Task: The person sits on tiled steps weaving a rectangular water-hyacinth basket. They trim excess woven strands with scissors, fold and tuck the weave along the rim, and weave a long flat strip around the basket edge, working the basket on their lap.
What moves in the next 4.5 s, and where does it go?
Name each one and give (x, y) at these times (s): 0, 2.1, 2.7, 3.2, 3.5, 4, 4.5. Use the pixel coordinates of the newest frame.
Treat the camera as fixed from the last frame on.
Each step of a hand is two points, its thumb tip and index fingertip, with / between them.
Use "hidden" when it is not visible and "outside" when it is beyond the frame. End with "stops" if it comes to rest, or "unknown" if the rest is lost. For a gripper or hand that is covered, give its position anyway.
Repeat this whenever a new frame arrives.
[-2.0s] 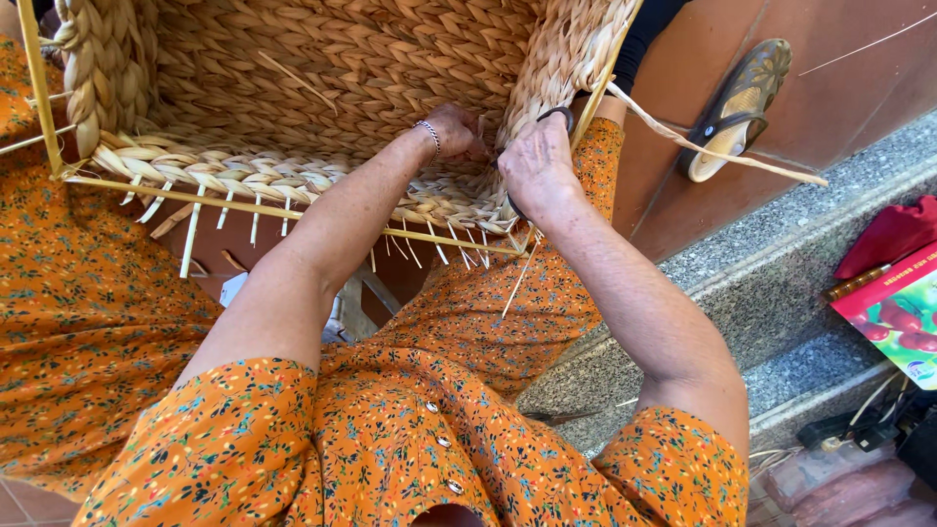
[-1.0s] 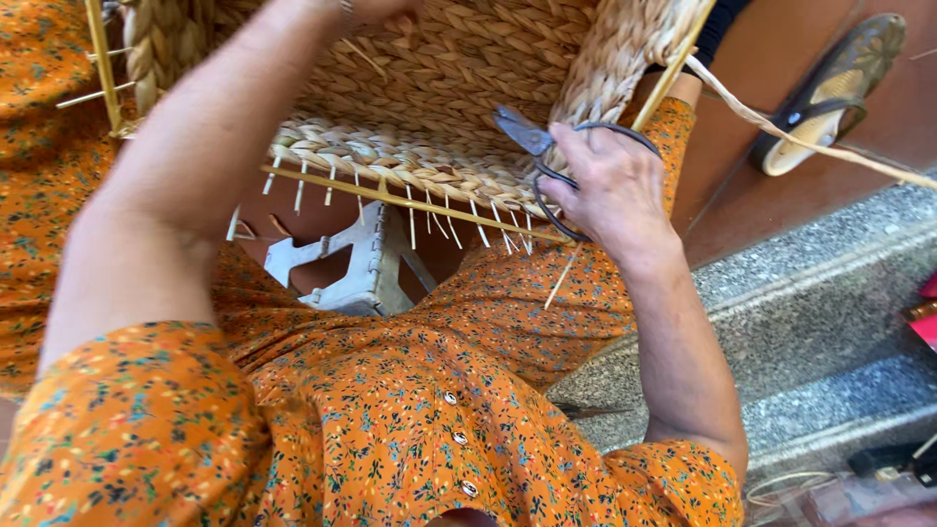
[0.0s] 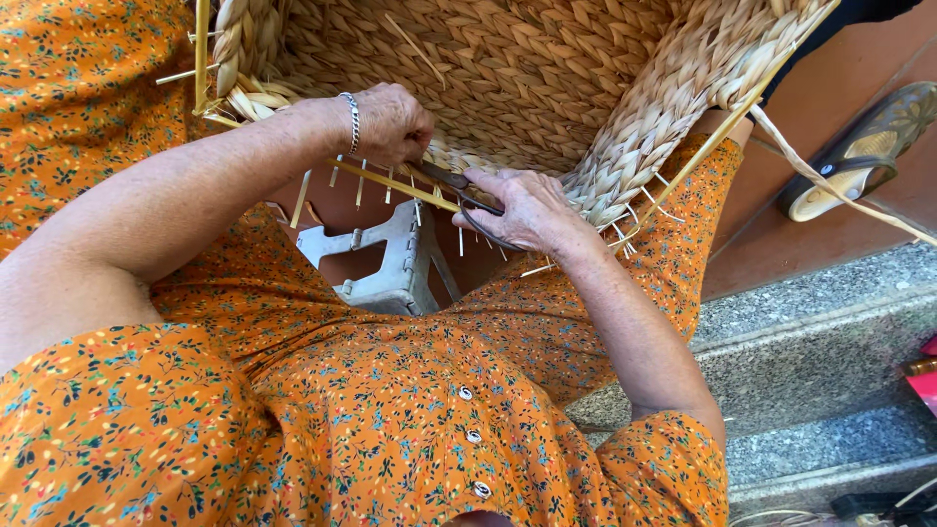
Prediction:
rectangular woven water-hyacinth basket: (483, 73) (503, 52) (509, 44) (499, 28) (473, 33) outside outside
dark metal scissors: (466, 192) (576, 166) (491, 104) (624, 81) (876, 91) (828, 22) (852, 116)
left hand: (413, 150)/(415, 148) outside outside outside outside outside outside
right hand: (459, 225)/(468, 170) (557, 176)/(568, 146) (474, 113)/(467, 93) (600, 90)/(603, 78) (866, 58)/(873, 57) outside/(806, 5) (877, 111)/(852, 77)

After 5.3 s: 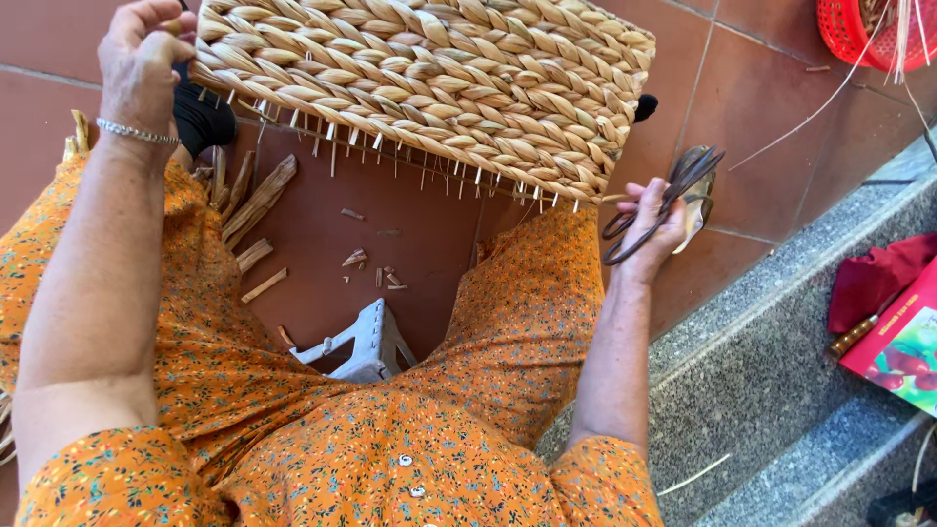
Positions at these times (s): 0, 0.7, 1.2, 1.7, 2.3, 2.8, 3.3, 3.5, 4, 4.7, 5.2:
rectangular woven water-hyacinth basket: (417, 81) (413, 77) (383, 75) (366, 141) (343, 153) (387, 136) (406, 82) (392, 43) (452, 35) (410, 110) (366, 107)
dark metal scissors: (666, 199) (659, 110) (607, 195) (549, 248) (560, 243) (589, 161) (617, 195) (615, 225) (638, 262) (602, 270) (574, 280)
right hand: (656, 180)/(648, 186) (656, 84)/(636, 99) (621, 180)/(592, 181) (542, 228)/(535, 238) (544, 224)/(547, 223) (578, 147)/(573, 153) (630, 185)/(611, 170) (657, 198)/(635, 166) (652, 261)/(669, 187) (607, 264)/(608, 217) (571, 269)/(575, 248)

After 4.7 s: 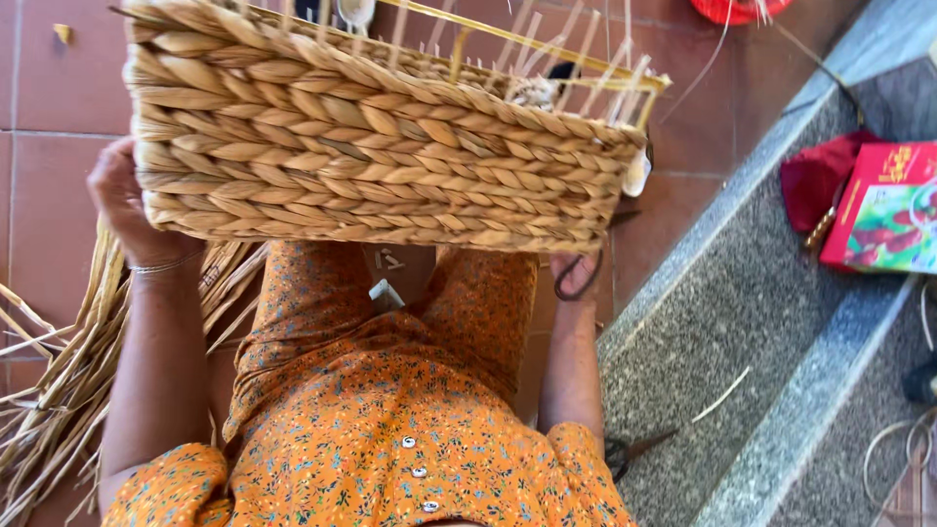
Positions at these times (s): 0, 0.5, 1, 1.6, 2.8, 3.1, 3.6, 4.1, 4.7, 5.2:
rectangular woven water-hyacinth basket: (381, 139) (343, 137) (391, 144) (418, 156) (404, 175) (366, 192) (325, 160) (325, 173) (326, 189) (314, 201)
dark metal scissors: (589, 252) (585, 271) (572, 234) (409, 138) (559, 234) (600, 289) (630, 393) stops
left hand: (103, 159)/(148, 145) (146, 167)/(113, 124) (243, 176)/(181, 105) (296, 76)/(284, 60) (153, 74)/(199, 113) (125, 104)/(140, 130) (122, 67)/(151, 88) unknown
right hand: (590, 242)/(581, 205) (558, 253)/(558, 236) (550, 224)/(587, 200) (390, 176)/(410, 103) (565, 231)/(588, 212) (602, 282)/(624, 276) (590, 404)/(617, 404) (610, 412)/(628, 418) (567, 254)/(582, 237) (553, 285)/(551, 262)

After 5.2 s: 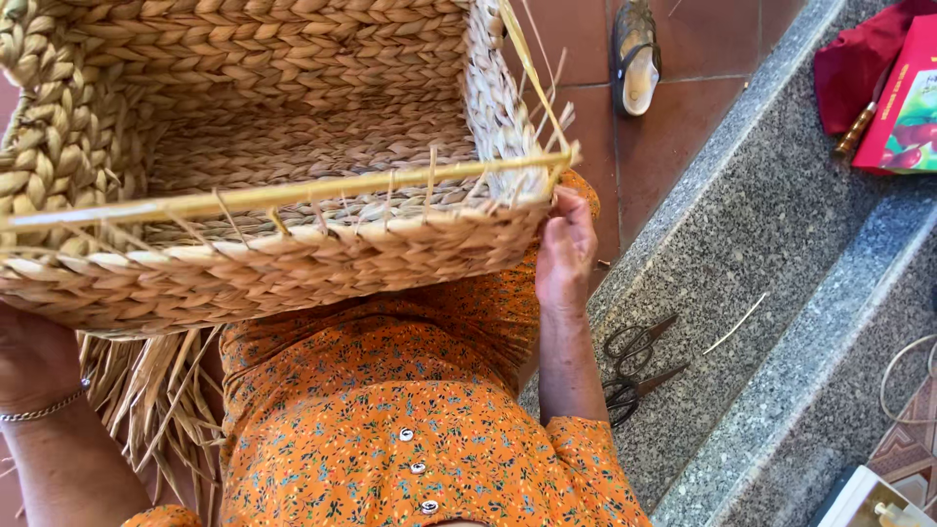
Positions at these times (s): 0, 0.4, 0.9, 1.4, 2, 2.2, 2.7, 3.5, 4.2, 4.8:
rectangular woven water-hyacinth basket: (278, 161) (278, 174) (286, 190) (340, 171) (354, 127) (343, 111) (341, 130) (314, 130) (351, 122) (463, 164)
left hand: outside/(3, 202) outside outside/(17, 239) (99, 272)/(82, 221) (183, 261)/(150, 231) (207, 252)/(182, 248) (272, 261)/(251, 255) (400, 266)/(390, 252) (229, 86)/(162, 24) (350, 263)/(322, 233)
right hand: (554, 223)/(550, 196) (558, 219)/(543, 196) (578, 239)/(557, 206) (636, 218)/(603, 176) (652, 142)/(603, 113) (612, 123)/(594, 98) (571, 123)/(559, 119) (504, 222)/(501, 193) (453, 195)/(485, 141) (646, 148)/(622, 123)

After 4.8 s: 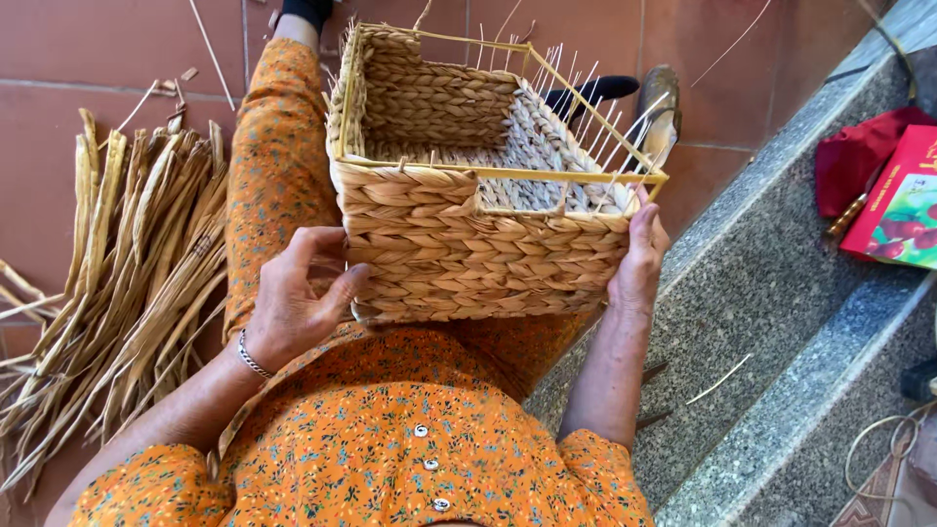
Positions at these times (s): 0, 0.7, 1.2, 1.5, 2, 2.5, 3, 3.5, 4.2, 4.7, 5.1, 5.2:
rectangular woven water-hyacinth basket: (483, 190) (487, 198) (491, 203) (490, 206) (492, 201) (491, 200) (492, 201) (510, 171) (404, 143) (378, 149) stops
left hand: (361, 267)/(339, 233) (412, 184)/(422, 147) (415, 200)/(423, 178) (404, 193)/(412, 162) (431, 191)/(432, 180) (414, 198)/(424, 178) (345, 122)/(347, 108) (305, 167)/(308, 158) (186, 71)/(205, 69) (181, 98)/(191, 110) (186, 106)/(168, 101) (179, 113)/(155, 82)
right hand: (656, 204)/(635, 177) (455, 204)/(462, 180) (455, 211)/(443, 186) (454, 212)/(437, 189) (449, 208)/(461, 194) (443, 209)/(446, 194) (465, 185)/(476, 166) (512, 79)/(536, 110) (683, 34)/(642, 82) (608, 107)/(587, 98) (578, 112)/(591, 95) (571, 121)/(596, 106)

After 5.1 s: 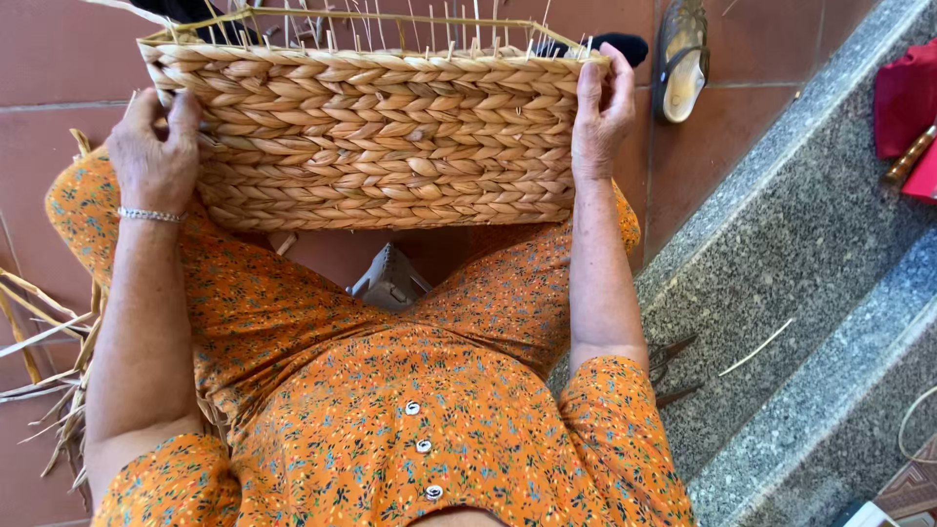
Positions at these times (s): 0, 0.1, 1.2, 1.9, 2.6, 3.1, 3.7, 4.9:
rectangular woven water-hyacinth basket: (381, 124) (376, 124) (332, 135) (335, 134) (339, 135) (345, 132) (355, 121) (360, 124)
left hand: (183, 104)/(165, 100) (175, 115)/(145, 86) (471, 111)/(496, 76) (447, 102)/(490, 78) (436, 86)/(447, 57) (431, 112)/(461, 73) (453, 86)/(456, 57) (445, 112)/(446, 60)
right hand: (592, 60)/(607, 38) (585, 72)/(612, 51) (525, 100)/(527, 89) (523, 103)/(525, 81) (502, 112)/(491, 77) (499, 106)/(487, 77) (499, 87)/(492, 61) (484, 95)/(479, 64)

